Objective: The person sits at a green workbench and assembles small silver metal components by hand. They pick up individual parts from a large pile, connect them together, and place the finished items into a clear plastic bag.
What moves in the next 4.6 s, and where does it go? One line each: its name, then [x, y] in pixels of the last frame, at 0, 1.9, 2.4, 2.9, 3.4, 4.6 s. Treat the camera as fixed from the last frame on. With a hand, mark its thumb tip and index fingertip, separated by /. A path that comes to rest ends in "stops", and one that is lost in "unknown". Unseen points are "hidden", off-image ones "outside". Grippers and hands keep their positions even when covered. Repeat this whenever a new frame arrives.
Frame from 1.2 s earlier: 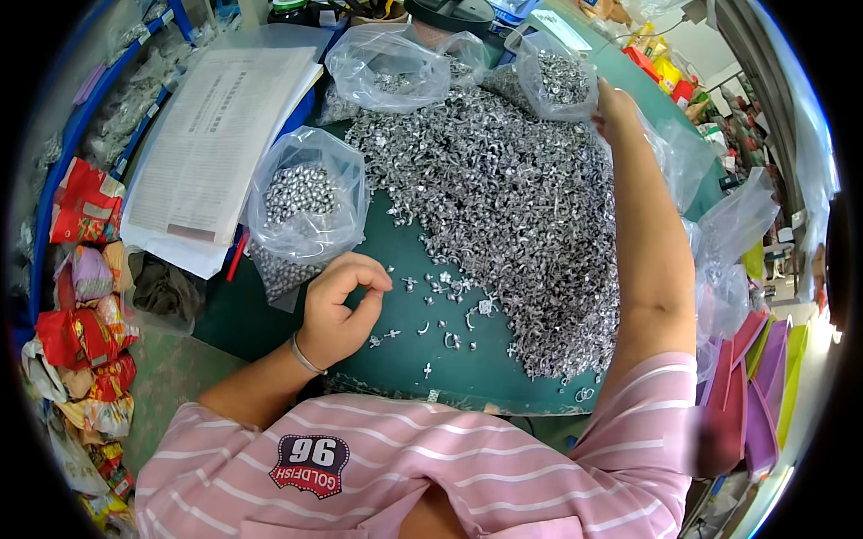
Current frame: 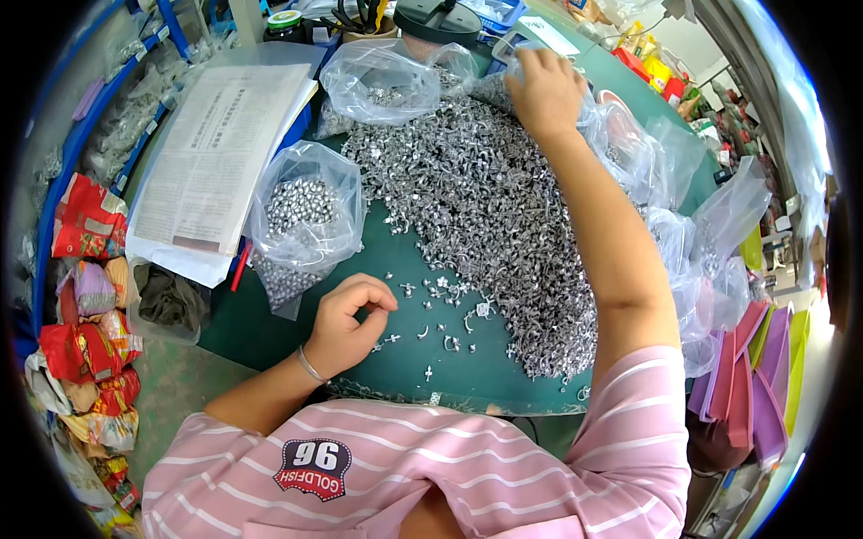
left hand: [381, 308]/[386, 307] [405, 304]/[414, 292] [411, 284]/[408, 284] [430, 265]/[432, 261] [433, 284]/[431, 279] [433, 308]/[427, 301]
right hand: [509, 76]/[518, 68] [478, 325]/[477, 317] [469, 304]/[466, 302] [456, 302]/[457, 296] [460, 295]/[459, 284] [484, 325]/[481, 319]

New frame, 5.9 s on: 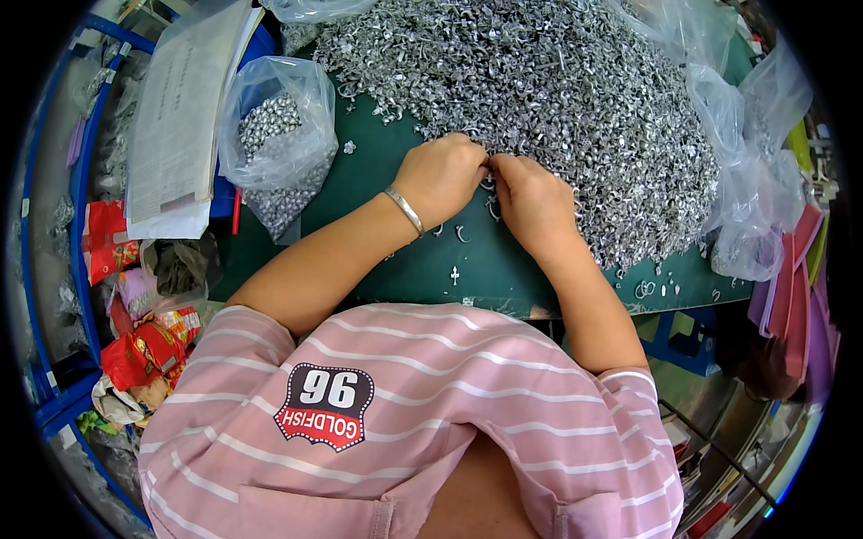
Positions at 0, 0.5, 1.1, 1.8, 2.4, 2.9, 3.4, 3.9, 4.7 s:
left hand: [481, 171]/[476, 164] [443, 162]/[443, 164] [424, 167]/[419, 158] [427, 145]/[429, 140] [435, 142]/[434, 135] [422, 168]/[445, 144] [409, 185]/[429, 171] [443, 178]/[442, 165] [430, 148]/[430, 146]
right hand: [504, 174]/[501, 170] [501, 181]/[501, 171] [503, 181]/[499, 184] [458, 193]/[466, 183] [475, 157]/[471, 141] [492, 185]/[471, 143] [501, 200]/[478, 169] [469, 190]/[467, 180] [463, 150]/[463, 150]

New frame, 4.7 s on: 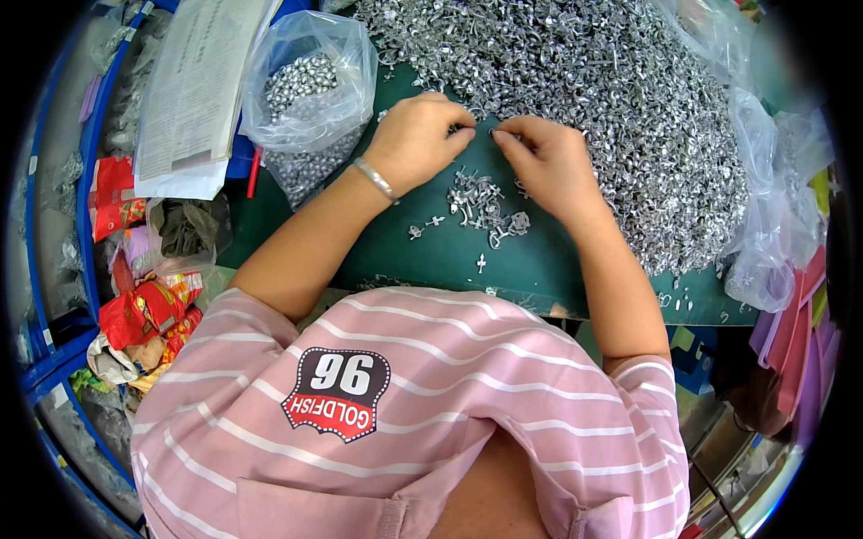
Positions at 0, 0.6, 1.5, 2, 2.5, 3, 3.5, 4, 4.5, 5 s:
handful of curved silver parts: hidden hidden hidden hidden hidden [562, 210] [550, 203] [538, 196] [526, 189] [503, 83]
handful of small silver beads: hidden hidden hidden hidden hidden hidden hidden hidden [429, 175] [439, 225]
left hand: [467, 128]/[467, 126] [453, 125]/[445, 110] [441, 147]/[441, 142] [442, 190]/[440, 179] [448, 202]/[448, 188] [445, 206]/[444, 193] [434, 217]/[438, 205] [436, 223]/[439, 212] [445, 140]/[453, 145] [469, 201]/[482, 192]
right hand: [502, 134]/[501, 134] [521, 148]/[524, 141] [524, 153]/[522, 154] [513, 216]/[507, 202] [493, 214]/[494, 203] [544, 221]/[545, 215] [524, 203]/[521, 177] [523, 158]/[533, 150] [529, 154]/[515, 174] [508, 37]/[493, 54]

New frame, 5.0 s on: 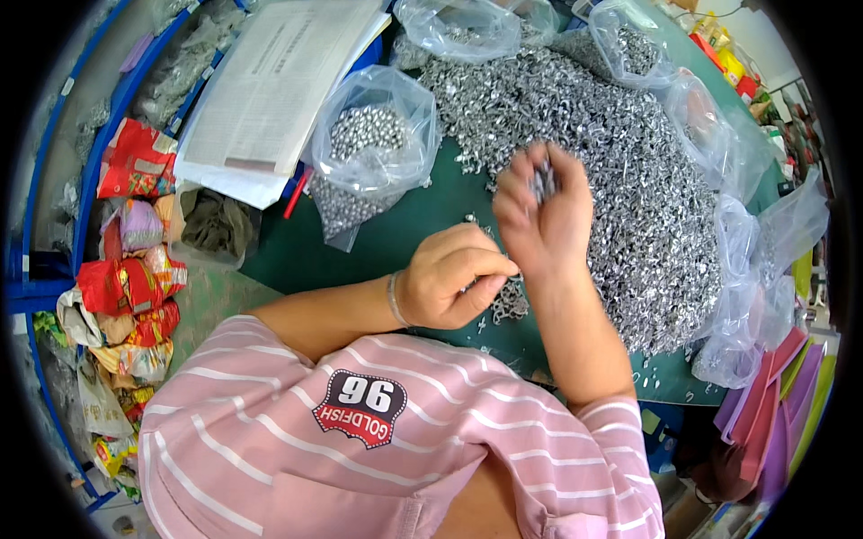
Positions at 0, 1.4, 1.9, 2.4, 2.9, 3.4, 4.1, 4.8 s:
handful of small silver beads: [468, 284] hidden hidden hidden hidden hidden [485, 252] [493, 277]
small silver ring piece: hidden [518, 259] [700, 275] [672, 257] [729, 200] hidden hidden hidden
left hand: [496, 270]/[508, 265] [503, 249]/[511, 245] [474, 236]/[481, 237] [469, 262]/[483, 256] [475, 280]/[490, 266] [507, 278]/[516, 273] [501, 243]/[508, 238] [497, 283]/[505, 278]
right hand: [555, 145]/[541, 157] [519, 269]/[522, 260] [701, 274]/[705, 267] [675, 264]/[678, 251] [720, 214]/[719, 192] [531, 297]/[528, 287] [514, 314]/[518, 310] [555, 300]/[556, 296]

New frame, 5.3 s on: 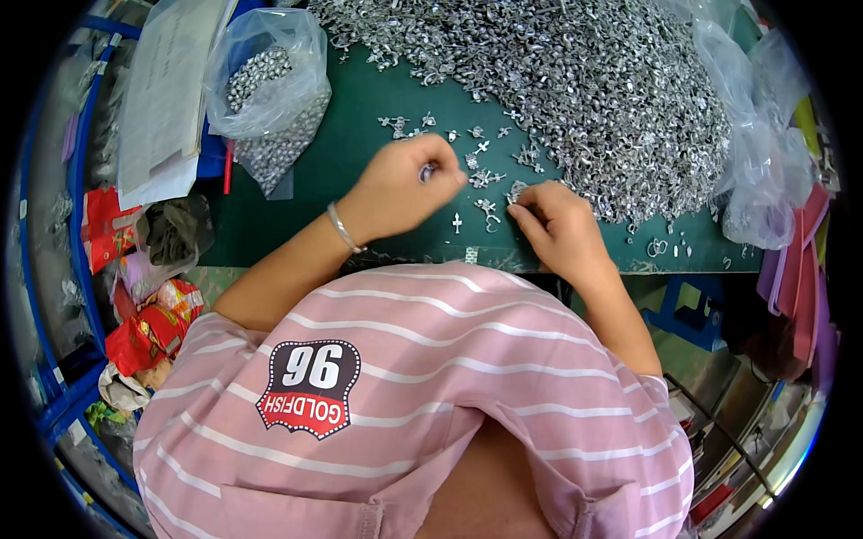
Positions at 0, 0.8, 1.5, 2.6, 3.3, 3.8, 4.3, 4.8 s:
small silver metal piece: hidden hidden hidden hidden hidden hidden [455, 109] [472, 116]
left hand: [457, 183]/[446, 180] [424, 161]/[417, 157] [413, 171]/[404, 167] [427, 94]/[423, 90] [430, 100]/[431, 86] [436, 110]/[437, 106] [448, 111]/[448, 104] [456, 120]/[456, 113]
right hand: [516, 208]/[525, 203] [432, 137]/[425, 122] [450, 150]/[449, 142] [520, 88]/[517, 112] [512, 113]/[503, 123] [507, 114]/[503, 125] [499, 113]/[495, 118] [472, 129]/[478, 110]

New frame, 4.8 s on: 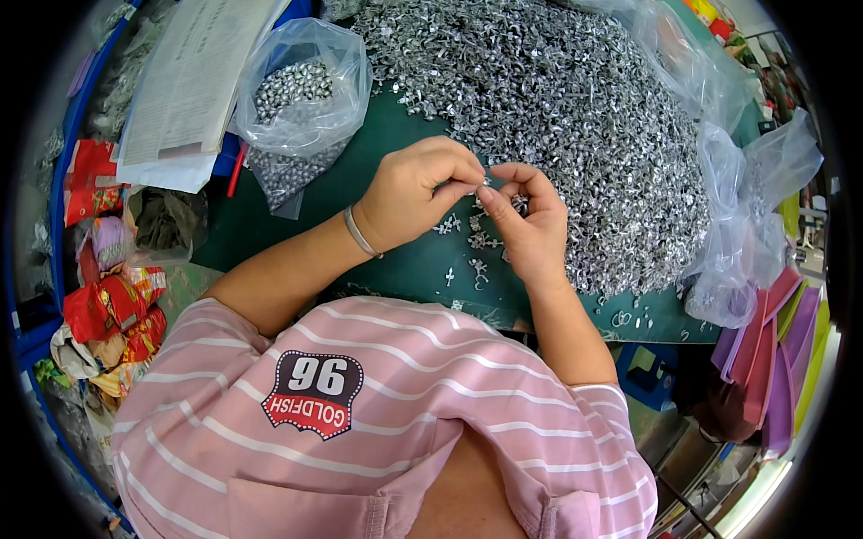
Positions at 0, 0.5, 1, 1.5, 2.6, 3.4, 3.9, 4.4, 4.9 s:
small silver metal piece: [485, 182] [482, 187] [483, 171] [442, 149] hidden hidden hidden hidden hidden
left hand: [470, 183]/[473, 178] [468, 189]/[472, 183] [465, 173]/[460, 169] [444, 171]/[443, 165] [418, 164]/[421, 161] [451, 182]/[453, 174] [465, 189]/[471, 183] [451, 185]/[451, 179] [460, 170]/[459, 168]
right hand: [481, 194]/[490, 176] [485, 194]/[490, 181] [492, 187]/[499, 163] [519, 99]/[509, 112] [693, 29]/[678, 24] [523, 218]/[522, 208] [538, 189]/[531, 179] [491, 208]/[488, 193] [507, 214]/[501, 200]

